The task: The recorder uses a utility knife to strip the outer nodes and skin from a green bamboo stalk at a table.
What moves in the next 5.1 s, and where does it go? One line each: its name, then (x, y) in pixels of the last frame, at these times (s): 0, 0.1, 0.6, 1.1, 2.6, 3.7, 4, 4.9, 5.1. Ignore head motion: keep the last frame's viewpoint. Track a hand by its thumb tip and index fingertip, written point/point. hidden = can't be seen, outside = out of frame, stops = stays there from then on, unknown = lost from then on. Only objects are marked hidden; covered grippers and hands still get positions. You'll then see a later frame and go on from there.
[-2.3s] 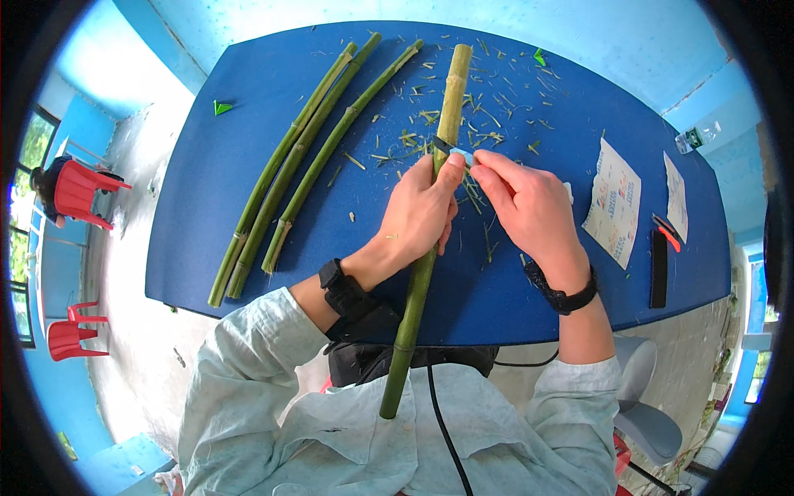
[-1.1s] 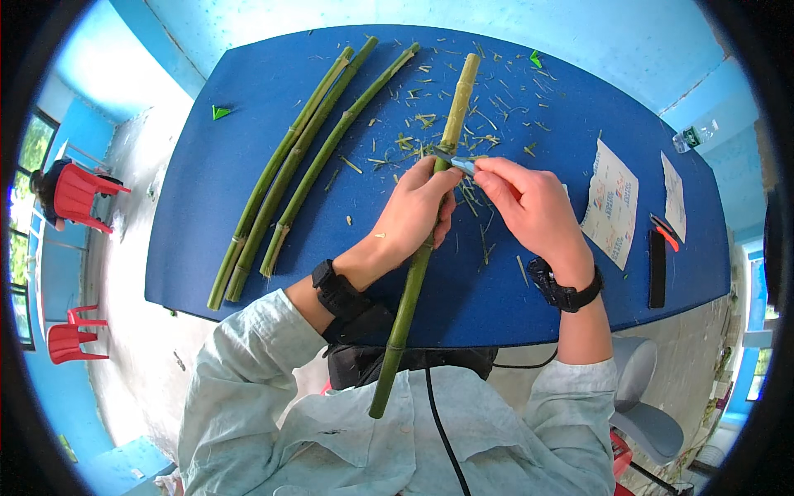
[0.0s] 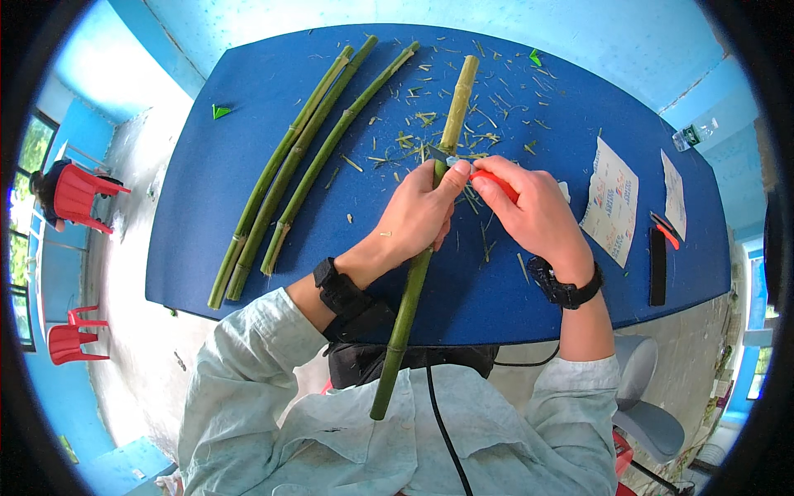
orange-handled utility knife: (478, 172) (476, 171) (488, 158) (488, 166) (467, 165) (461, 170) (458, 176) (459, 164) (457, 167)
left hand: (464, 161)/(447, 197) (464, 159)/(448, 195) (465, 154)/(455, 183) (472, 171)/(459, 189) (447, 147)/(446, 183) (440, 145)/(446, 190) unknown
right hand: (476, 181)/(478, 172) (473, 181)/(476, 170) (493, 162)/(489, 158) (495, 159)/(483, 171) (463, 177)/(469, 152) (459, 178)/(468, 165) (458, 180)/(466, 167) (459, 174)/(465, 161) (456, 175)/(464, 158)

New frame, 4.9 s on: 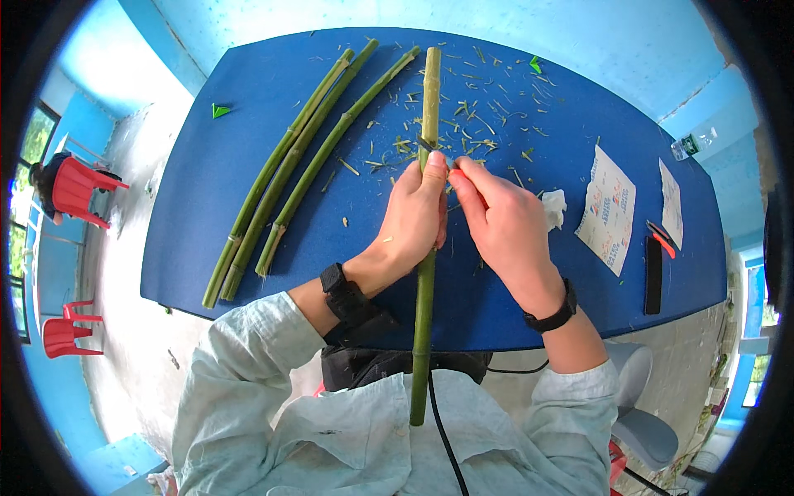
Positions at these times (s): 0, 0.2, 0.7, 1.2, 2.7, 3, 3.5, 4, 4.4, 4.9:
partly peeled green bamboo stalk: (427, 258) (424, 260) (422, 257) (410, 256) (413, 263) stops
orange-handled utility knife: (454, 170) (452, 173) (457, 172) (484, 176) (467, 176) (471, 172) (482, 173) (477, 175) (468, 173) (495, 157)
left hand: (432, 149)/(444, 189) (428, 149)/(442, 188) (433, 150)/(445, 191) (459, 164)/(450, 196) (456, 164)/(444, 197) (456, 161)/(447, 192) (462, 165)/(453, 193) (461, 165)/(448, 198) stops
right hand: (454, 180)/(460, 167) (451, 181)/(459, 164) (455, 182)/(461, 162) (481, 188)/(483, 165) (466, 188)/(469, 162) (470, 181)/(471, 158) (481, 181)/(479, 164) (476, 185)/(474, 166) (468, 183)/(473, 160) (493, 163)/(493, 149)

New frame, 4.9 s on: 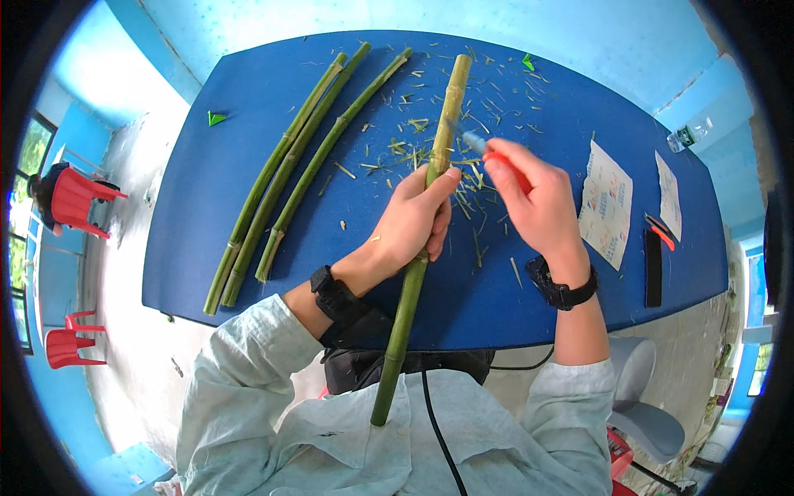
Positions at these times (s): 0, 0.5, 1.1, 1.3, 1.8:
partly peeled green bamboo stalk: (418, 263) (414, 261) (426, 251) stops
orange-handled utility knife: (491, 155) (470, 169) (483, 174) (483, 179) (479, 181)
left hand: (451, 166)/(446, 193) (448, 167)/(449, 190) (447, 170)/(454, 182) (450, 180)/(449, 181) (457, 182)/(462, 169)
right hand: (489, 162)/(489, 148) (469, 177)/(472, 157) (480, 184)/(481, 164) (478, 189)/(479, 172) (476, 188)/(478, 182)

